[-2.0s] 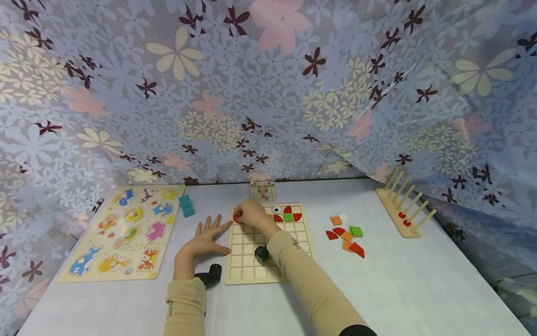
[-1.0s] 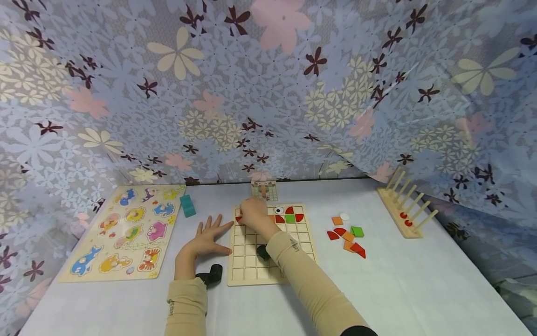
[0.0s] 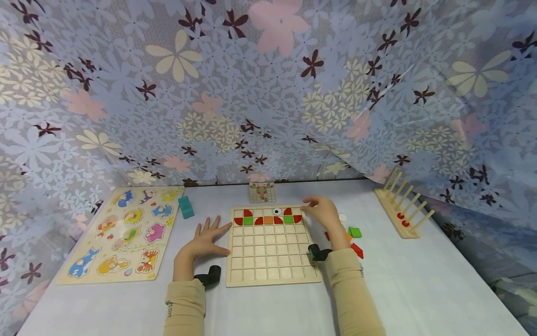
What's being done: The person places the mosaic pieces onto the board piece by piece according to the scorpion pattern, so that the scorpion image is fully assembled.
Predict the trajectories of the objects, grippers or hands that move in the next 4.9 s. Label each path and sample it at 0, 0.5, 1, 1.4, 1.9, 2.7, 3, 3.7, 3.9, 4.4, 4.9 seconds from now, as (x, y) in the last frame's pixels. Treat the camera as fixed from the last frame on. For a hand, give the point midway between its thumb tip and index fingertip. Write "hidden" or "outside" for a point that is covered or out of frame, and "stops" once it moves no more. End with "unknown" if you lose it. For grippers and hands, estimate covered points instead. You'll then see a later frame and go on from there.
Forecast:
round white eye tile: (342, 217) (341, 217) (339, 216) (332, 207) (322, 202) (305, 204) (294, 203) (257, 211) stops
right hand: (309, 204) (331, 207) (341, 217) (334, 204) (326, 199) (313, 202) (301, 201) (263, 208) (263, 209) (264, 210) (265, 203)

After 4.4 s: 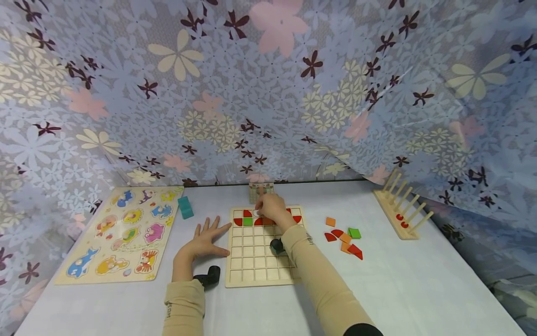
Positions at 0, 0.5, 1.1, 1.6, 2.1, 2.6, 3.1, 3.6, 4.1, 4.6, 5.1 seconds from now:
green square tile: (354, 232) (354, 232) (354, 232) (354, 232) (354, 232) (354, 232) (354, 232) (353, 231) (339, 218) (313, 214) (289, 219)
right hand: (263, 210) (264, 204) (290, 201) (311, 204) (327, 207) (335, 211) (351, 219) (356, 228) (344, 211) (317, 208) (297, 217)

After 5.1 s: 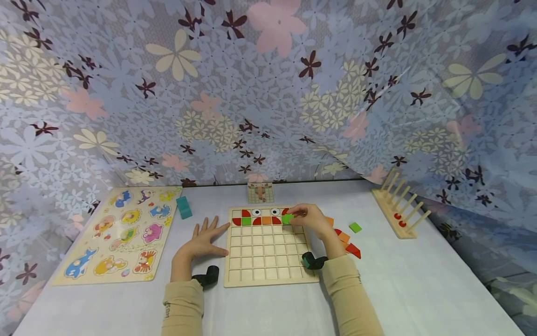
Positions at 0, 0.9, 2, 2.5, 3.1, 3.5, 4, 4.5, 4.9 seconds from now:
green square tile: (288, 218) (278, 228) stops
green square tile: (355, 227) (355, 227) (355, 227) (355, 227) (355, 227) (354, 228) (349, 224) (326, 215) (311, 214)
right hand: (295, 217) (286, 225) (291, 222) (315, 213) (344, 211) (354, 220) (350, 218) (332, 205) (317, 204)

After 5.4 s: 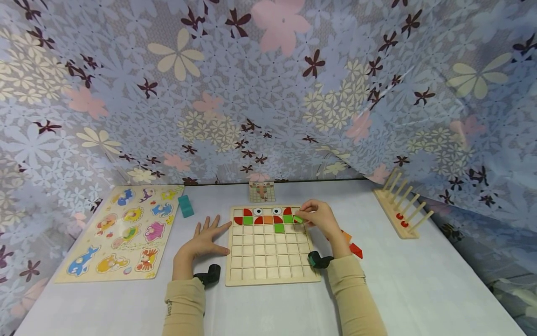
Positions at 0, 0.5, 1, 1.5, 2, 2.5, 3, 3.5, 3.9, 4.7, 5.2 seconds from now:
green square tile: (298, 219) (282, 219) (260, 226) stops
red quarter-circle tile: hidden hidden hidden hidden hidden (337, 231) (337, 231) (337, 231) (336, 229) (313, 213) (298, 218)
right hand: (304, 212) (289, 216) (267, 223) (266, 227) (268, 224) (292, 218) (318, 219) (336, 228) (338, 227) (313, 212) (303, 215)

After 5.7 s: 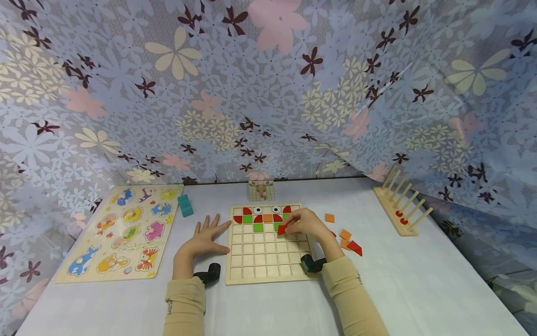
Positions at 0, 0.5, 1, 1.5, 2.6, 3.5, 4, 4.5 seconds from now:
red quarter-circle tile: (333, 233) (333, 233) (333, 233) (333, 233) (333, 233) (327, 228) (313, 214) (304, 212)
right hand: (291, 227) (288, 231) (289, 231) (290, 228) (327, 224) (329, 226) (317, 214) (308, 212)

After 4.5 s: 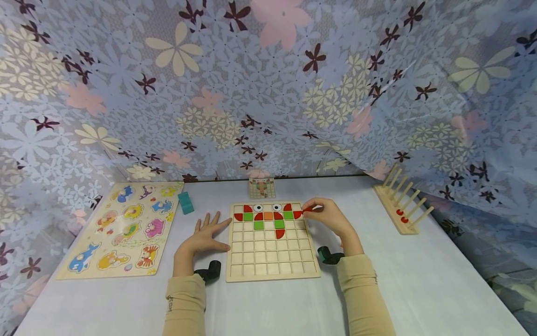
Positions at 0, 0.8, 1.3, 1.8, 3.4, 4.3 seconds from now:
red quarter-circle tile: (305, 210) (287, 215) (259, 234) stops
right hand: (309, 211) (292, 213) (266, 230) (267, 232) (324, 209) (334, 215)

